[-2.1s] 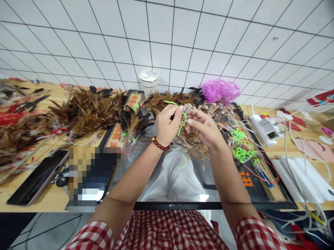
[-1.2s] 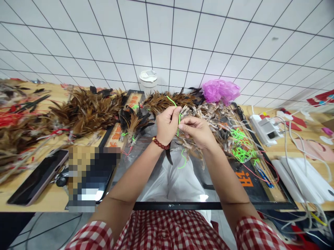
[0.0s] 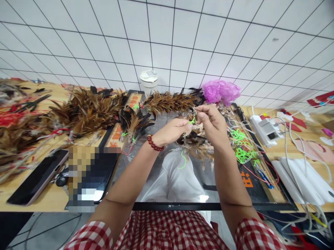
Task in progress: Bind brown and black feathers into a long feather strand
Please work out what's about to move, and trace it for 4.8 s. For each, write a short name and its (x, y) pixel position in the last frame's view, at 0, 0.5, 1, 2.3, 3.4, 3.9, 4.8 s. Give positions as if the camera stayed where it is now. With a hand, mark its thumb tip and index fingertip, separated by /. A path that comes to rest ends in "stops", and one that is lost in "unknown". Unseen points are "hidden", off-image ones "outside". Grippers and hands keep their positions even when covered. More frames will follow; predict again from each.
black feather bundle: (188, 135) (189, 141) (188, 143) (175, 103) (174, 94) (176, 105) (171, 126)
neon green cord: (192, 122) (186, 116) (182, 116) (186, 118) (183, 118) (188, 116) (174, 113)
left hand: (197, 126)/(186, 135) (195, 119)/(186, 128) (191, 120)/(187, 122) (184, 115)/(185, 114) (188, 116)/(187, 117) (186, 112)/(184, 114) (180, 105)/(176, 109)
right hand: (197, 115)/(194, 114) (194, 118)/(194, 122) (187, 127)/(188, 117) (195, 120)/(190, 122) (188, 122)/(187, 116) (196, 114)/(195, 113) (187, 124)/(187, 113)

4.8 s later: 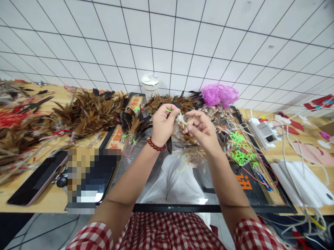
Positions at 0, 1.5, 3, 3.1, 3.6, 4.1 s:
black feather bundle: (171, 128) (182, 123) (174, 140) (172, 142) (170, 141) (180, 131)
neon green cord: (175, 115) (188, 115) (188, 117) (187, 117) (185, 117) (191, 121)
left hand: (181, 108)/(177, 112) (181, 113)/(181, 110) (192, 115)/(185, 123) (189, 113)/(183, 121) (184, 107)/(182, 118) (195, 126)/(191, 130)
right hand: (187, 126)/(187, 115) (200, 111)/(203, 117) (189, 116)/(190, 121) (189, 116)/(190, 121) (194, 115)/(194, 120) (201, 111)/(199, 115)

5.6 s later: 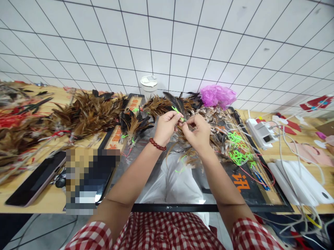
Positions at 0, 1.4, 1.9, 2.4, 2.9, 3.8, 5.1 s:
black feather bundle: (177, 107) (171, 118) (174, 117) (171, 114) (173, 111) (182, 109) (194, 107)
neon green cord: (179, 115) (179, 124) (181, 122) (182, 126) (179, 123) (183, 123) (181, 120)
left hand: (183, 114)/(183, 117) (179, 128)/(179, 132) (179, 126)/(179, 129) (178, 126)/(177, 124) (176, 122)/(180, 121) (180, 122)/(184, 122) (177, 115)/(175, 116)
right hand: (186, 124)/(187, 126) (181, 123)/(182, 126) (181, 120)/(182, 124) (175, 130)/(179, 127) (181, 127)/(182, 128) (185, 121)/(185, 121) (179, 128)/(180, 125)

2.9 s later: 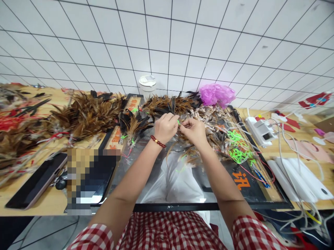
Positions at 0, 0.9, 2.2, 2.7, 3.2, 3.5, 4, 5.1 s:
black feather bundle: (172, 111) (181, 109) (193, 106) (196, 102) (203, 102) (196, 100) (198, 98) (188, 98)
neon green cord: (178, 123) (182, 122) (181, 119) (185, 124) (185, 119) (186, 120) (184, 122) (183, 121)
left hand: (176, 122)/(179, 120) (180, 121)/(184, 121) (176, 115)/(174, 116) (188, 124)/(186, 129) (187, 121)/(184, 127) (191, 121)/(188, 127) (191, 120)/(188, 128) (182, 120)/(179, 128)
right hand: (181, 127)/(182, 128) (184, 121)/(184, 121) (178, 127)/(179, 124) (188, 116)/(185, 118) (188, 115)/(184, 119) (190, 114)/(187, 122) (189, 116)/(189, 125) (185, 117)/(190, 124)

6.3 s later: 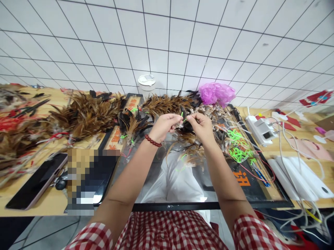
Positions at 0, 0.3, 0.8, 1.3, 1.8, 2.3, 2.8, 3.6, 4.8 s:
black feather bundle: (184, 122) (184, 112) (182, 113) (181, 121) (181, 115) (182, 121) (178, 116) (187, 110) (165, 93)
neon green cord: (182, 116) (186, 118) (177, 114) (178, 116) (181, 121) (181, 122) (180, 124) (179, 123) (154, 119)
left hand: (184, 117)/(183, 121) (186, 124)/(183, 125) (182, 116)/(176, 119) (184, 119)/(178, 121) (182, 121)/(178, 118) (179, 121)/(183, 121) (178, 121)/(182, 123) (181, 115)/(176, 119) (160, 112)/(150, 109)
right hand: (187, 116)/(187, 121) (191, 114)/(187, 115) (189, 116)/(188, 118) (185, 119)/(184, 122) (185, 118)/(182, 120) (181, 121)/(181, 122) (182, 124)/(185, 126) (181, 122)/(182, 123) (190, 116)/(190, 117)

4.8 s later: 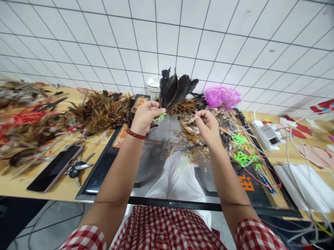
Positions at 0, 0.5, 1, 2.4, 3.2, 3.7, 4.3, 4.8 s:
black feather bundle: (172, 93) (130, 116) (135, 121) stops
neon green cord: (161, 117) (127, 134) hidden (131, 136) stops
thin brown feather: hidden hidden hidden hidden (175, 126) (176, 135) (157, 132) (164, 125)
left hand: (167, 111)/(157, 108) (130, 129)/(123, 125) (140, 131)/(135, 130) (168, 142)/(169, 142) (183, 139)/(182, 142) (177, 146)/(176, 147) (175, 140)/(174, 140) (176, 142)/(176, 140)
right hand: (195, 116)/(195, 117) (201, 117)/(201, 117) (204, 117)/(203, 116) (184, 136)/(179, 133) (181, 128)/(185, 133) (188, 121)/(187, 120) (227, 148)/(222, 147) (223, 146)/(227, 152)

